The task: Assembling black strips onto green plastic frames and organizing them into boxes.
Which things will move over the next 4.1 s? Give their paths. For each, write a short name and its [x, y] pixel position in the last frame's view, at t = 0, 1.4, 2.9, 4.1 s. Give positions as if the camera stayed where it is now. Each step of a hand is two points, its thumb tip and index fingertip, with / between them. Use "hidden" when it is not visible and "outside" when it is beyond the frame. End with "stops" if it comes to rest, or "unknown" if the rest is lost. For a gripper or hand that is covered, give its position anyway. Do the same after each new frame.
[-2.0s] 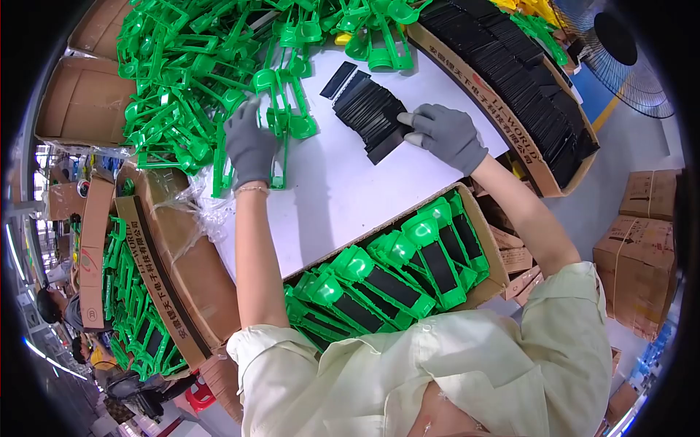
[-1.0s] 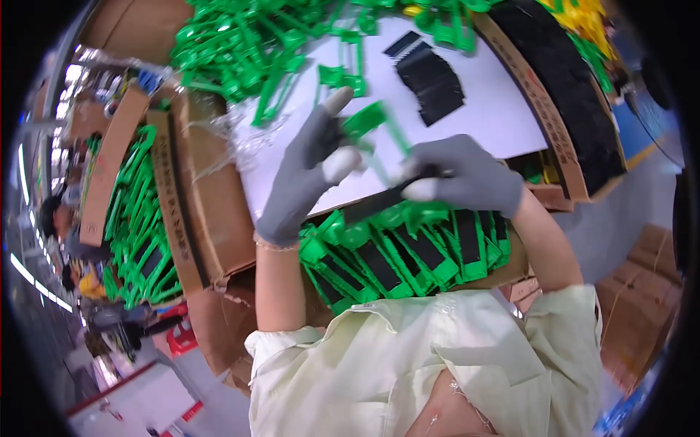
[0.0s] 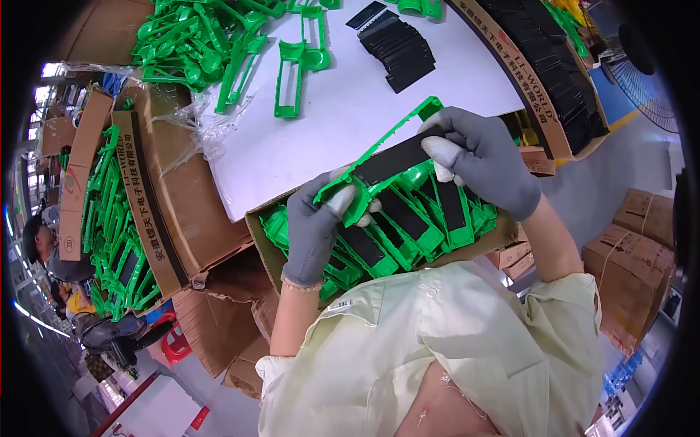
green plastic frame: [377, 162] [395, 162] [395, 171] [296, 261]
black strip: [396, 158] [419, 180] [411, 166] [306, 260]
left hand: [346, 187]/[356, 173] [386, 184]/[381, 172] [360, 183]/[371, 169] [270, 264]/[266, 255]
right hand: [430, 143]/[423, 135] [413, 196]/[410, 172] [441, 156]/[439, 156] [375, 263]/[375, 236]

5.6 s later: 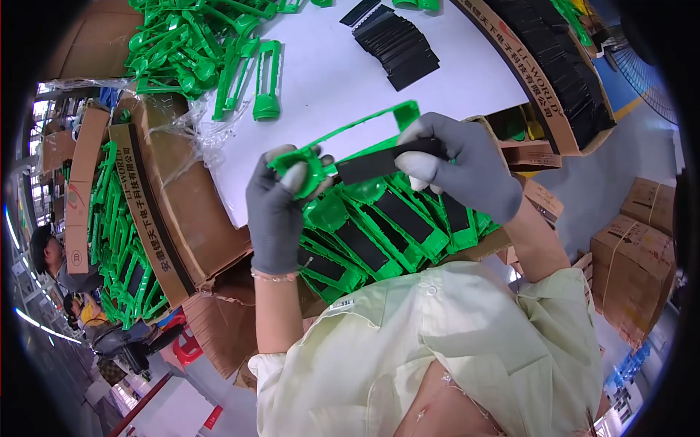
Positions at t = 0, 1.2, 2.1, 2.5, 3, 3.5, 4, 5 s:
green plastic frame: [342, 145] [377, 190] [393, 183] [397, 180] [390, 173] [456, 207] [493, 177] [484, 183]
green plastic frame: [267, 80] [267, 80] [267, 80] [267, 80] [267, 80] [267, 80] [267, 80] [353, 130]
black strip: [383, 163] [397, 186] [412, 182] [407, 180] [406, 164] [454, 212] [488, 192] hidden
left hand: [301, 168]/[298, 147] [376, 204]/[378, 180] [368, 198]/[374, 176] [351, 197]/[363, 174] [368, 186]/[370, 166] [441, 197]/[439, 185] [458, 153]/[456, 106] [318, 153]/[324, 137]
right hand: [404, 158]/[402, 148] [413, 180]/[422, 164] [429, 175]/[439, 165] [435, 171]/[440, 160] [425, 165]/[449, 130] [475, 222]/[485, 215] [494, 137]/[500, 128] [451, 103]/[449, 101]

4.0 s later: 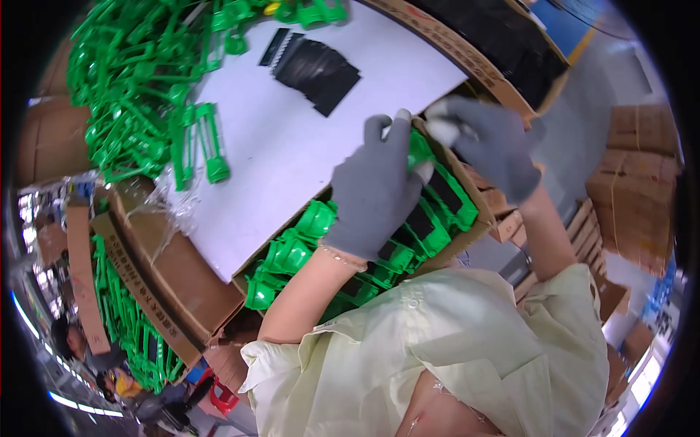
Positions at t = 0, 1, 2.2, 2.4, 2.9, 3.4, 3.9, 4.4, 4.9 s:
green plastic frame: [435, 180] [425, 192] hidden hidden hidden hidden hidden hidden hidden
green plastic frame: [211, 142] [290, 174] [352, 204] [359, 212] [407, 203] [393, 211] stops
green plastic frame: hidden hidden hidden hidden hidden hidden [285, 178] [274, 183] [208, 189]
green plastic frame: hidden hidden hidden hidden hidden hidden [249, 156] [232, 177] [232, 177]
black strip: hidden [343, 139] [361, 199] [373, 209] [409, 217] [400, 218] stops
black strip: hidden hidden hidden hidden hidden [347, 96] [357, 101] [357, 92] [361, 101]
left hand: [402, 161]/[385, 115] [263, 208]/[268, 189] [330, 228]/[329, 208] [338, 222]/[338, 203] [385, 199]/[356, 144] [184, 152]/[169, 150] [253, 173]/[253, 163] [289, 192]/[269, 223] [205, 211]/[207, 209]
right hand: [434, 133]/[439, 120] [365, 121]/[366, 118] [381, 167]/[389, 121] [398, 190]/[406, 171] [445, 247]/[456, 213] [367, 85]/[356, 71] [376, 102]/[378, 84] [371, 98]/[382, 88] [379, 106]/[384, 96]

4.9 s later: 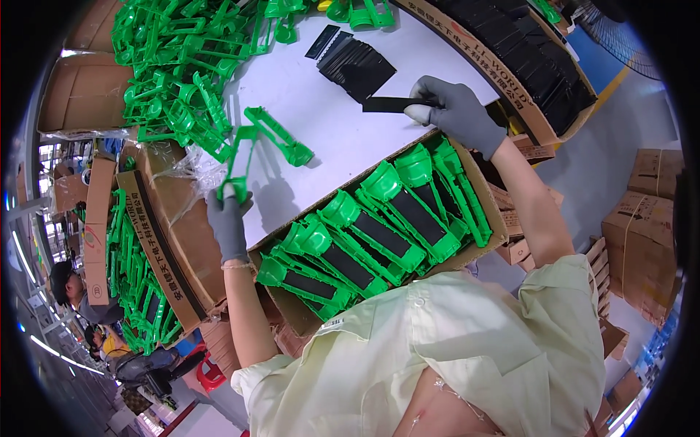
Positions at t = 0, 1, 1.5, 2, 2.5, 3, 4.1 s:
green plastic frame: [237, 166] [356, 154] [359, 179] [364, 181] [371, 184] [375, 218] [454, 196]
black strip: [396, 105] [381, 173] [377, 175] [377, 178] [383, 182] [384, 223] [460, 204]
left hand: [231, 186]/[233, 185] [351, 201]/[332, 159] [330, 205]/[332, 185] [337, 207]/[340, 187] [346, 209]/[349, 192] [353, 232]/[355, 211] [298, 156]/[268, 163]
right hand: [412, 111]/[417, 103] [415, 167]/[405, 161] [398, 161]/[397, 155] [399, 161]/[405, 152] [401, 163]/[403, 158] [407, 201]/[425, 170] [411, 92]/[404, 78]

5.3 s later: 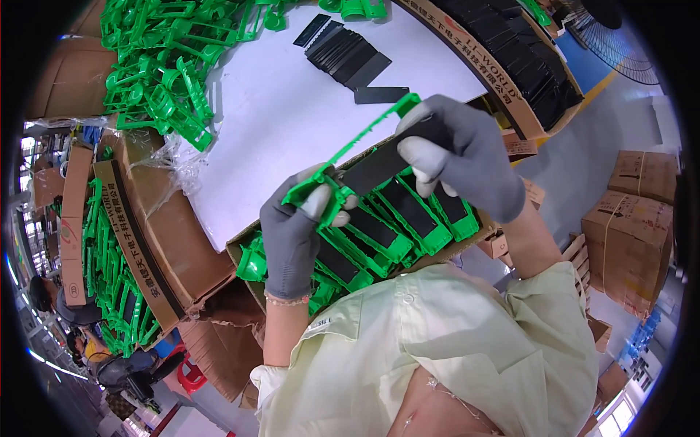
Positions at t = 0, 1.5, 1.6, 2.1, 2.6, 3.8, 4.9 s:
green plastic frame: [352, 162] [437, 184] [439, 185] [435, 189] [435, 189] [435, 189] hidden
green plastic frame: hidden hidden hidden hidden hidden [254, 156] [379, 169]
black strip: [388, 160] [444, 188] [446, 192] [441, 194] [441, 194] [441, 194] hidden
black strip: [382, 95] [382, 95] [382, 95] [382, 95] [384, 96] [393, 98] [402, 61]
left hand: [322, 190]/[327, 168] [380, 155]/[355, 114] [348, 165]/[320, 123] [214, 252]/[197, 241] [206, 127]/[203, 137] [252, 169]/[240, 168] [336, 209]/[321, 169]
right hand: [410, 144]/[402, 133] [463, 203]/[462, 173] [461, 208]/[467, 168] [441, 131]/[438, 96] [399, 96]/[394, 74] [401, 105]/[408, 87] [391, 79]/[403, 72]

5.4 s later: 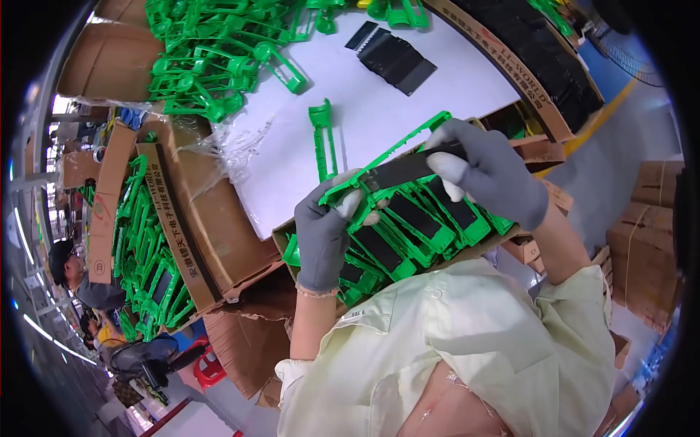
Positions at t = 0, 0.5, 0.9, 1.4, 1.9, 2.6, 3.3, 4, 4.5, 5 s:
green plastic frame: [383, 169] [383, 178] [396, 207] [478, 187] [478, 187] hidden hidden hidden hidden hidden
green plastic frame: [324, 140] [324, 140] [324, 140] [324, 140] [328, 154] [378, 170] [381, 174] [344, 252] [331, 267] [331, 267]
green plastic frame: [281, 68] [281, 68] [281, 68] [281, 68] [281, 68] [281, 68] [281, 68] [281, 68] [277, 68] [340, 141]
black strip: [407, 168] [399, 183] [407, 208] [483, 193] [483, 193] hidden hidden hidden hidden hidden
black strip: hidden hidden hidden hidden hidden [396, 166] [395, 168] [354, 255] [335, 270] [335, 270]
black strip: hidden hidden hidden hidden [412, 97] [420, 80] [420, 80] [420, 80] [403, 86] [419, 104]
left hand: [354, 191]/[357, 171] [372, 199]/[373, 181] [381, 211]/[376, 197] [376, 195]/[346, 147] [317, 130]/[324, 96] [344, 189]/[348, 173] [366, 192]/[366, 178] [331, 248]/[325, 230] [295, 89]/[274, 75] [328, 138]/[313, 123]
right hand: [436, 161]/[432, 155] [417, 181]/[429, 157] [437, 199]/[442, 187] [461, 155]/[462, 137] [421, 99]/[408, 85] [418, 155]/[408, 142] [427, 149]/[443, 115] [418, 228]/[414, 187] [408, 93]/[405, 83] [420, 111]/[418, 97]

